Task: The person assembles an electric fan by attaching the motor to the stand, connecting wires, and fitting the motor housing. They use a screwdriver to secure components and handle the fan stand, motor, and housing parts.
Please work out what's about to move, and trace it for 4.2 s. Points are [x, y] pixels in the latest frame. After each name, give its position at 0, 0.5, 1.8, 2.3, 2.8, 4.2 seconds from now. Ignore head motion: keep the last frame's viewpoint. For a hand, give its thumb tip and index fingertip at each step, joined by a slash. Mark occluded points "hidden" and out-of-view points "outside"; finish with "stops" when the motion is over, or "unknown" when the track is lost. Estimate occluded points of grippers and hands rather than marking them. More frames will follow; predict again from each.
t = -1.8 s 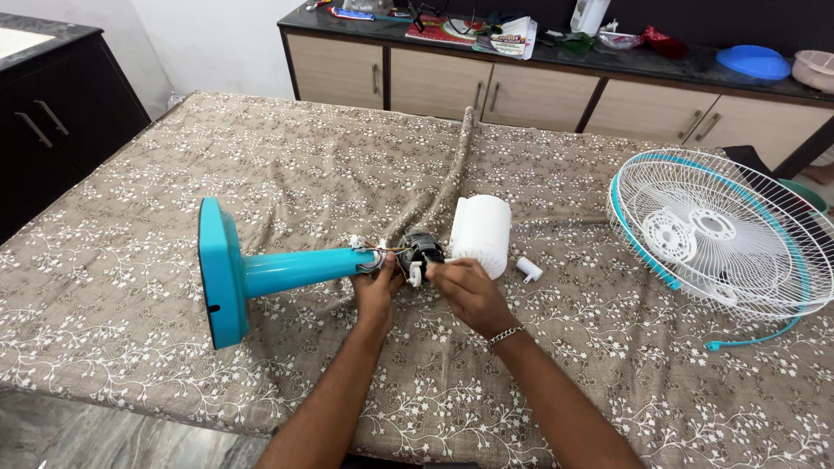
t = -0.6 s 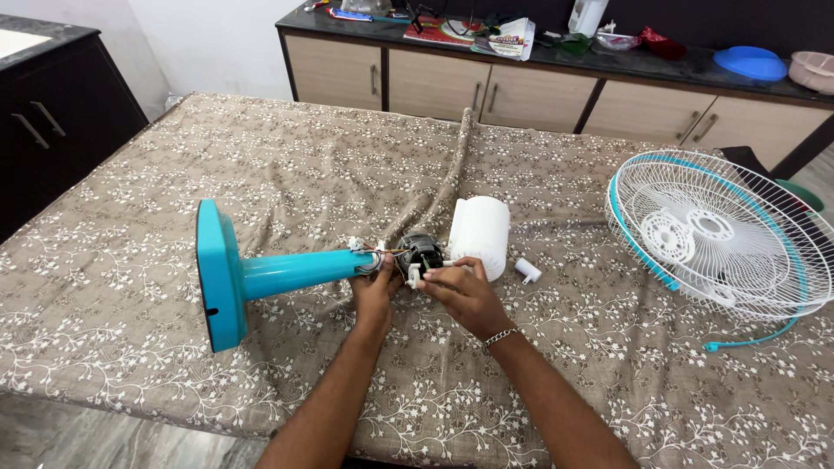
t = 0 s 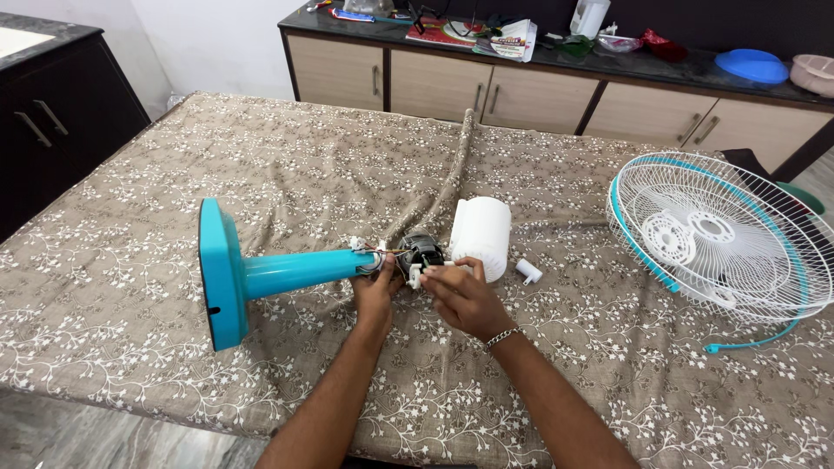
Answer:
right hand: [434, 296]/[423, 280] [431, 296]/[422, 280] [438, 267]/[442, 254] [430, 292]/[431, 283] [443, 279]/[447, 267] [434, 293]/[441, 280]

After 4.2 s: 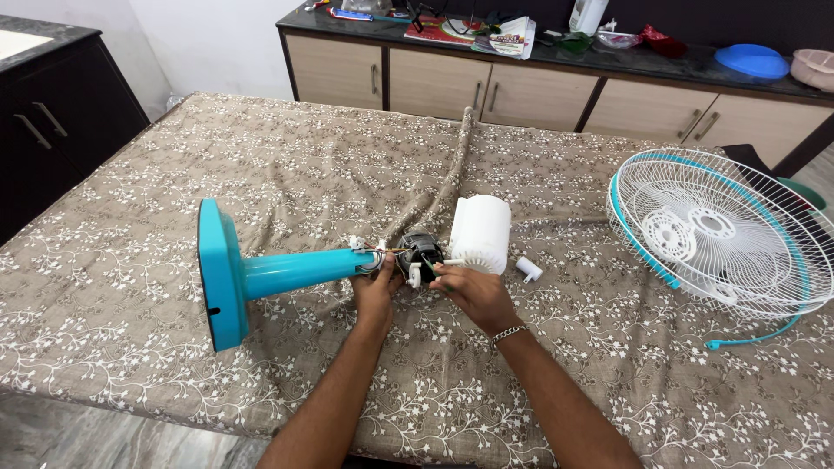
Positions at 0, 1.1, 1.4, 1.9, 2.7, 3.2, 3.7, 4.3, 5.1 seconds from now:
right hand: [435, 292]/[441, 279] [435, 289]/[430, 275] [441, 289]/[425, 283] [431, 295]/[421, 283] [436, 293]/[422, 282] [428, 282]/[418, 262] [431, 275]/[425, 256] [435, 282]/[421, 274] [431, 292]/[423, 281]

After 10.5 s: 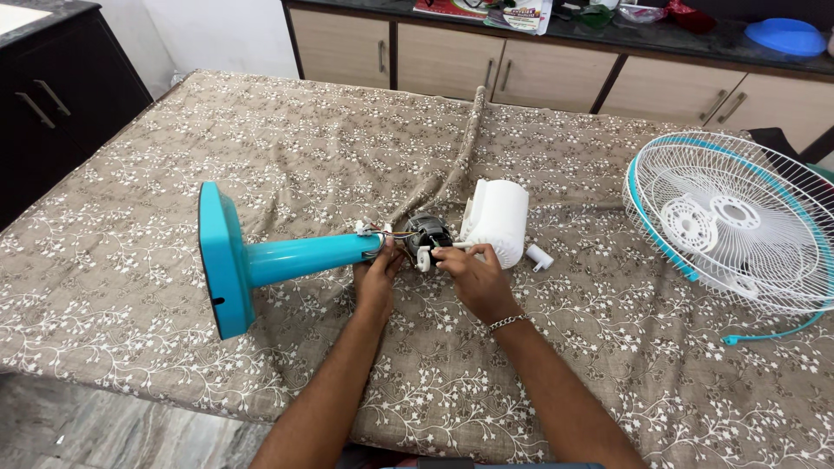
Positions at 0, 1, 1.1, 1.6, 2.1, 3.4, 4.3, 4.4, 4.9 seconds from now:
turquoise fan stand with motor: [293, 257] [291, 255] [289, 253] [292, 251] [291, 245] [269, 250] [268, 246] [273, 246] [279, 243]
white motor housing: [495, 221] [495, 221] [495, 221] [495, 221] [495, 221] [486, 290] [448, 289] [444, 287] [436, 277]
green screwdriver: [435, 246] [515, 219] [546, 223] [624, 286] [623, 299] stops
left hand: [388, 242]/[382, 239] [386, 242]/[378, 237] [385, 242]/[378, 238] [380, 242]/[376, 238] [358, 240]/[375, 240] [334, 219]/[355, 216] [346, 218]/[352, 216] [352, 223]/[356, 219] [358, 231]/[361, 220]
right hand: [454, 262]/[445, 260] [504, 228]/[508, 213] [535, 234]/[540, 218] [604, 288]/[619, 276] [533, 250]/[572, 234] [507, 315]/[508, 245] [464, 308]/[477, 253] [458, 305]/[473, 251] [446, 295]/[470, 247]

